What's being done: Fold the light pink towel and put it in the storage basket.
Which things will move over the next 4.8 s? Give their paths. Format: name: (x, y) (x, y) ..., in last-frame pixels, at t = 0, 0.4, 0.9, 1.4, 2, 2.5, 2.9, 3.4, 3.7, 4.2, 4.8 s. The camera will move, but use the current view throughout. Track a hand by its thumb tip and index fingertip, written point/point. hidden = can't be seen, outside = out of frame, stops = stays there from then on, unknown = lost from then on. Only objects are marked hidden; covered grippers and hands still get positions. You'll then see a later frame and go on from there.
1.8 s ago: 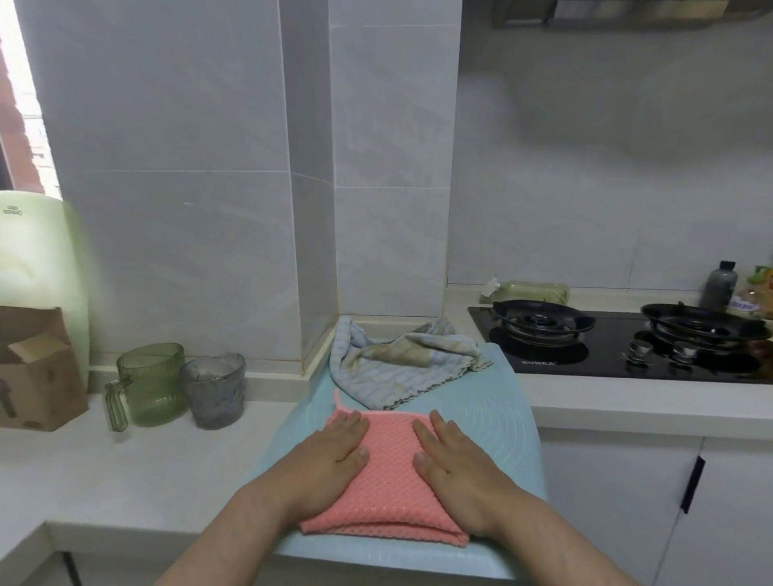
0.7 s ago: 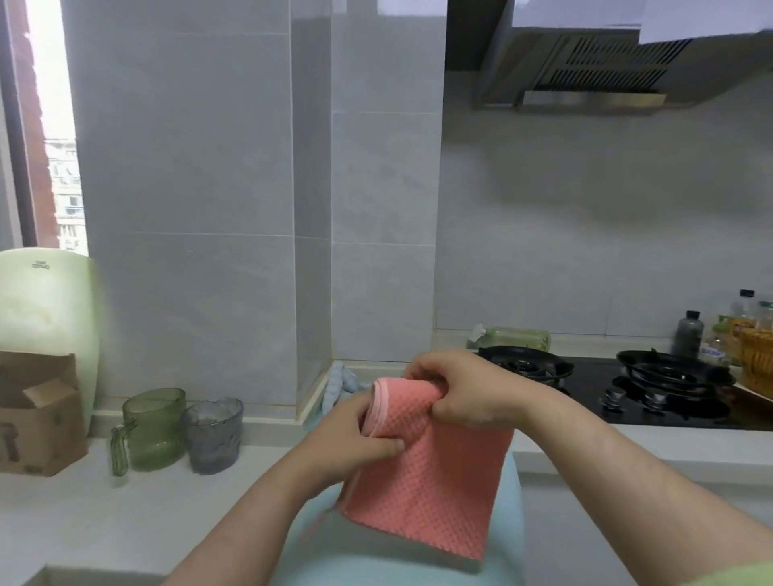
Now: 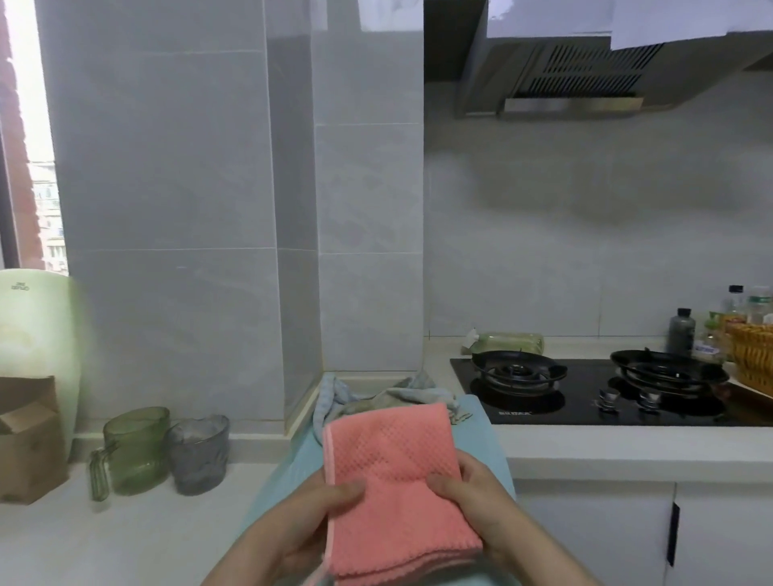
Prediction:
light pink towel: (396, 493) (391, 504) (392, 500) (393, 517) (390, 496) (395, 499) (395, 506) (395, 505) (394, 507) (392, 507) (409, 428)
left hand: (375, 493)/(375, 467) (363, 505)/(361, 477) (336, 490)/(361, 484) (346, 463)/(352, 488) (347, 453)/(348, 458) (348, 448)/(348, 468) (344, 449)/(353, 474) (345, 451)/(351, 479) (344, 451)/(350, 477) (337, 458)/(346, 476) (366, 401)/(370, 419)
right hand: (424, 487)/(420, 464) (426, 513)/(421, 472) (446, 527)/(422, 488) (442, 457)/(438, 487) (433, 456)/(437, 449) (431, 452)/(436, 466) (426, 459)/(438, 474) (428, 455)/(437, 474) (427, 454)/(436, 473) (426, 460)/(436, 473) (435, 428)/(441, 416)

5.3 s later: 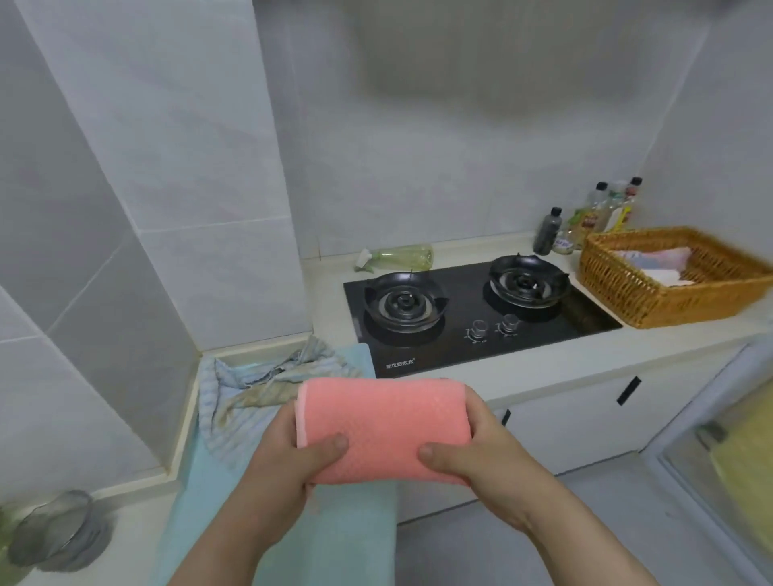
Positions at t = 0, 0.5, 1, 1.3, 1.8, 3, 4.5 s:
light pink towel: (384, 429) (615, 353) (721, 309) (702, 263) (702, 226) (712, 254) (687, 261)
left hand: (353, 462)/(341, 402) (603, 367)/(564, 331) (717, 316)/(673, 291) (688, 266)/(659, 253) (692, 225)/(669, 221) (699, 260)/(686, 250) (680, 271)/(664, 256)
right hand: (422, 461)/(423, 393) (648, 372)/(649, 329) (757, 324)/(745, 295) (735, 268)/(727, 248) (725, 232)/(720, 216) (729, 252)/(721, 245) (700, 264)/(690, 261)

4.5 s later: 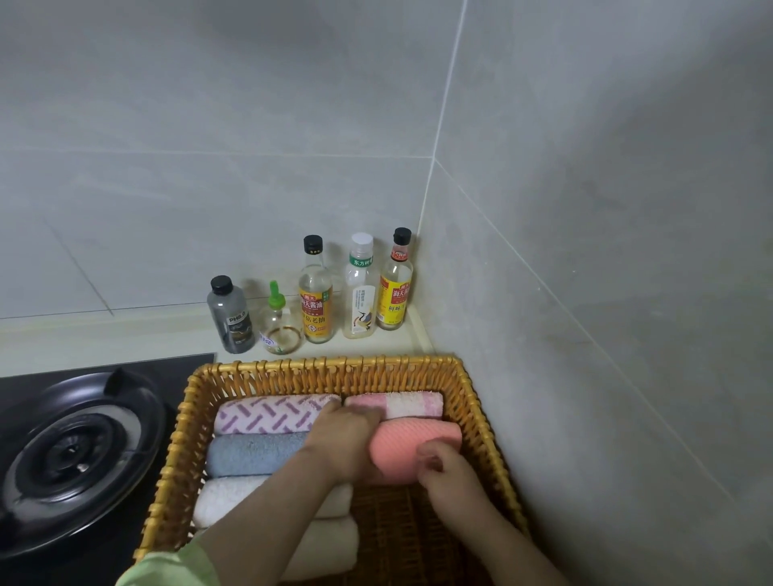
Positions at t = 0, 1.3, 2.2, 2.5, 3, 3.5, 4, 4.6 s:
light pink towel: (408, 448) (395, 440) (392, 435) (395, 439) stops
left hand: (384, 472)/(385, 418) (380, 438)/(380, 437) (368, 443)/(379, 432) (363, 441)/(379, 428) (360, 443)/(374, 427) (351, 437)/(387, 434) (344, 429)/(390, 420) (342, 433)/(374, 416)
right hand: (420, 468)/(407, 454) (424, 439)/(408, 376) (411, 461)/(397, 380) (433, 445)/(399, 379) (435, 445)/(409, 384) (430, 410)/(400, 391) (395, 428)/(388, 396) (392, 425)/(384, 388)

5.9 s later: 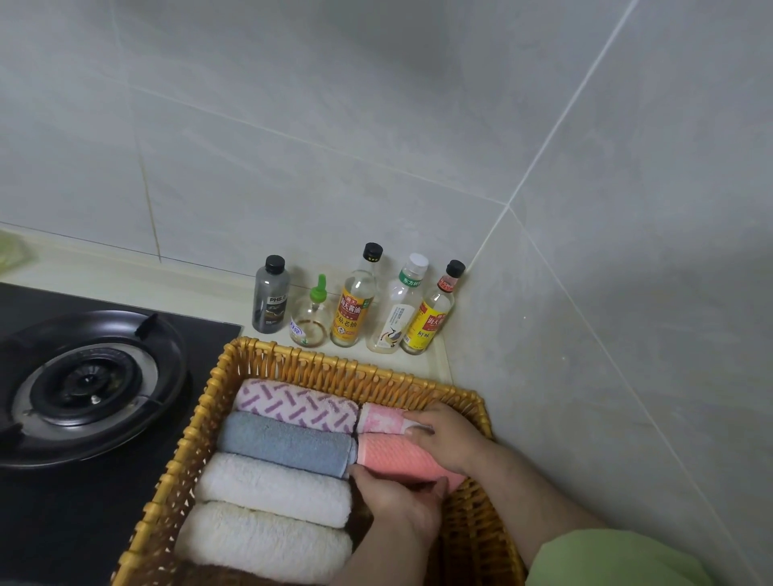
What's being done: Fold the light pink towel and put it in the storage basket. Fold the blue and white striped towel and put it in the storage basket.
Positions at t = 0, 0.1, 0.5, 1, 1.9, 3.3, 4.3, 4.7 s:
left hand: (360, 448)/(392, 457) (365, 445)/(397, 461) (381, 417)/(401, 440) (300, 382)/(312, 371) unknown
right hand: (407, 429)/(402, 410) (407, 424)/(403, 411) (417, 410)/(410, 404) (442, 421)/(434, 401) outside unknown

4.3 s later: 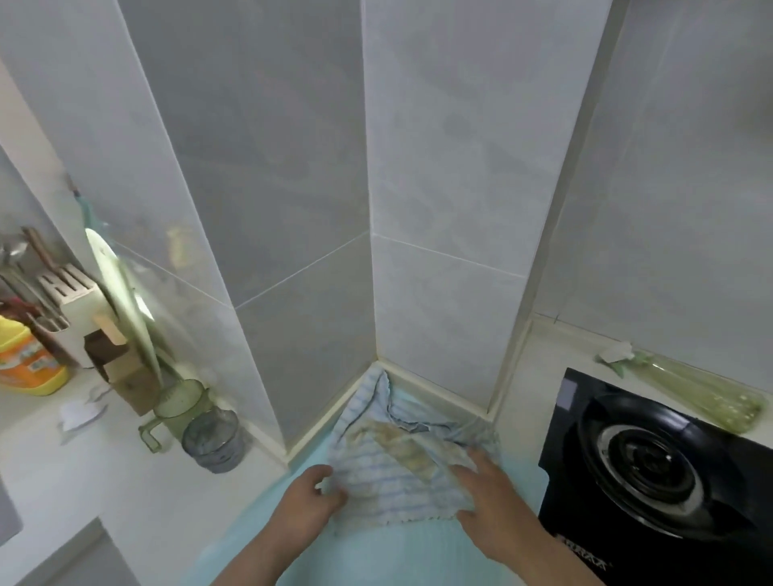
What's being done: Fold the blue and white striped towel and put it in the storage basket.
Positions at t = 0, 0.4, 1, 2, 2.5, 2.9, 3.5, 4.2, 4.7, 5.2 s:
blue and white striped towel: (401, 459) (405, 466) (394, 475) outside outside outside outside outside outside outside
left hand: (345, 492)/(335, 467) (367, 490)/(358, 476) (330, 515)/(344, 498) outside outside outside (163, 527)/(182, 528) (238, 501)/(275, 516) outside outside
right hand: (455, 504)/(446, 457) (449, 509)/(444, 484) (450, 543)/(440, 544) outside outside outside outside outside outside outside

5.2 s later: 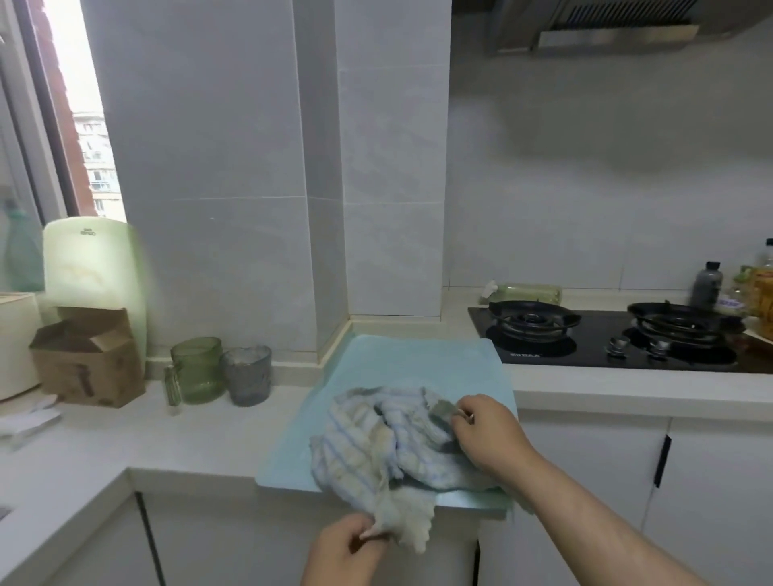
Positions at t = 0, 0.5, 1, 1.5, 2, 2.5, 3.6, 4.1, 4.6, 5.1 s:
blue and white striped towel: (393, 457) (381, 451) (389, 451) (396, 433) (392, 424) (379, 416) (380, 402) (377, 395) (384, 402) (353, 376)
left hand: (389, 549)/(367, 561) (427, 529)/(399, 497) (404, 508)/(390, 484) (351, 395)/(350, 420) (352, 389)/(369, 388) (383, 391)/(379, 405) (382, 410)/(393, 414) (396, 405)/(401, 409) (371, 397)/(371, 406) (314, 306)/(348, 287)
right hand: (461, 414)/(472, 430) (447, 444)/(458, 453) (456, 436)/(478, 453) (445, 395)/(440, 423) (437, 416)/(417, 396) (397, 399)/(396, 388) (391, 400)/(385, 400) (419, 399)/(385, 394) (427, 387)/(415, 384) (407, 403)/(394, 395)

